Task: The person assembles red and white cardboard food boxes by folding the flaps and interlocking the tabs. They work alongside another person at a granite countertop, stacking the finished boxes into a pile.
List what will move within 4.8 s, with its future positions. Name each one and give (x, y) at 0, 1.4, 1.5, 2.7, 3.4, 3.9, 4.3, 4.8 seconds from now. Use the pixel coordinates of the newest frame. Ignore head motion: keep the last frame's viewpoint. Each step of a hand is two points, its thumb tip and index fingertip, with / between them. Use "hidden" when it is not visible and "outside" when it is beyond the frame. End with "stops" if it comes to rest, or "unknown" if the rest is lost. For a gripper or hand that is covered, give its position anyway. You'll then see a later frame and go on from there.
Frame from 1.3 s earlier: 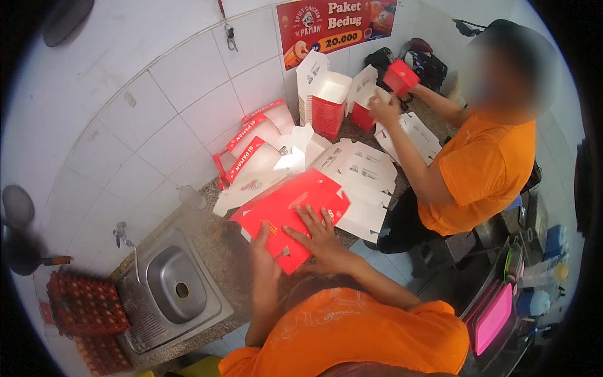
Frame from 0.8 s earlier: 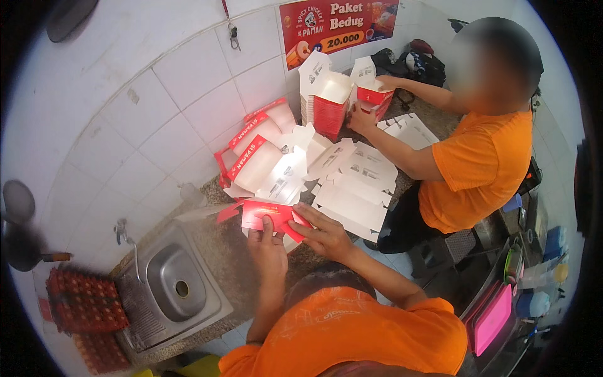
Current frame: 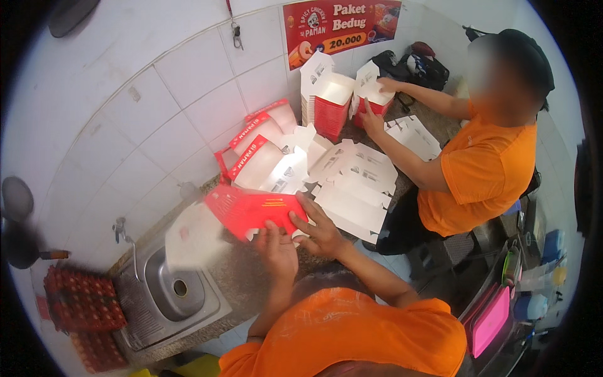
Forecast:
red and white cardboard food box: (240, 217) (320, 263) (320, 263) (302, 249) (320, 252) (326, 267) (320, 264) (276, 211)
left hand: (267, 224)/(271, 211) (306, 248)/(309, 236) (307, 248)/(310, 236) (281, 238)/(271, 217) (311, 273)/(311, 266) (316, 263)/(323, 269) (316, 263)/(320, 261) (285, 225)/(285, 215)
right hand: (293, 236)/(287, 214) (324, 255)/(322, 244) (323, 257)/(321, 245) (299, 263)/(304, 228) (309, 243)/(303, 240) (327, 261)/(317, 249) (313, 249)/(303, 246) (301, 244)/(300, 233)

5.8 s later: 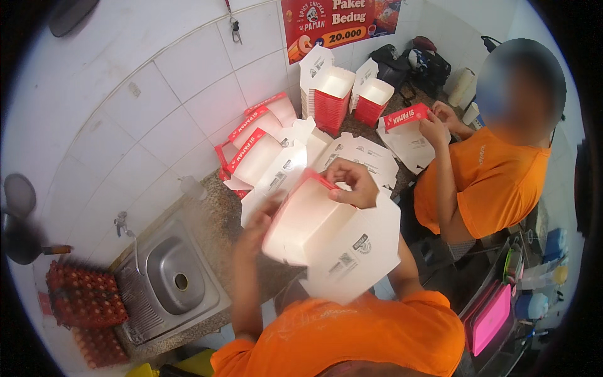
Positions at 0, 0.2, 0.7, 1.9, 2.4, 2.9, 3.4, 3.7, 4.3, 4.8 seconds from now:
red and white cardboard food box: (316, 226) (324, 236) (282, 219) (317, 131) stops
red and white cardboard food box: (366, 160) (366, 160) (366, 160) (350, 180) (324, 182) (321, 188) (332, 193) (332, 195) (306, 219) (277, 167)
left hand: (260, 211)/(275, 205) (282, 243)/(300, 232) (256, 238)/(270, 223) (303, 229)/(307, 222) (323, 217)/(316, 203) (330, 217)/(324, 208) (335, 215)/(330, 208) (331, 222)/(330, 216) (268, 217)/(275, 211) (293, 231)/(260, 208)
right hand: (328, 197)/(330, 183) (321, 197)/(314, 193) (308, 215)/(304, 206) (359, 198)/(360, 195) (327, 222)/(326, 216) (335, 219)/(336, 219) (344, 215)/(341, 220) (363, 183)/(363, 178) (334, 251)/(326, 248) (326, 210)/(323, 198)

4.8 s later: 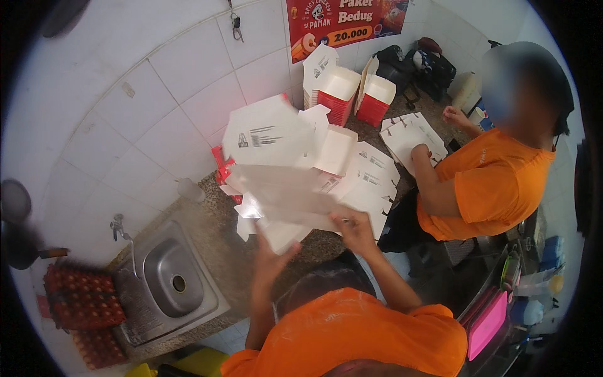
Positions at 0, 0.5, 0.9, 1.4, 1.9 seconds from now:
red and white cardboard food box: (281, 179) (241, 215) (247, 221) (270, 218) (334, 248)
left hand: (295, 242)/(260, 215) (267, 221)/(259, 211) (286, 229)/(289, 220) (308, 237)/(315, 219) (324, 253)/(327, 248)
right hand: (329, 220)/(326, 207) (302, 241)/(298, 217) (310, 241)/(303, 220) (320, 235)/(324, 215) (345, 222)/(339, 206)

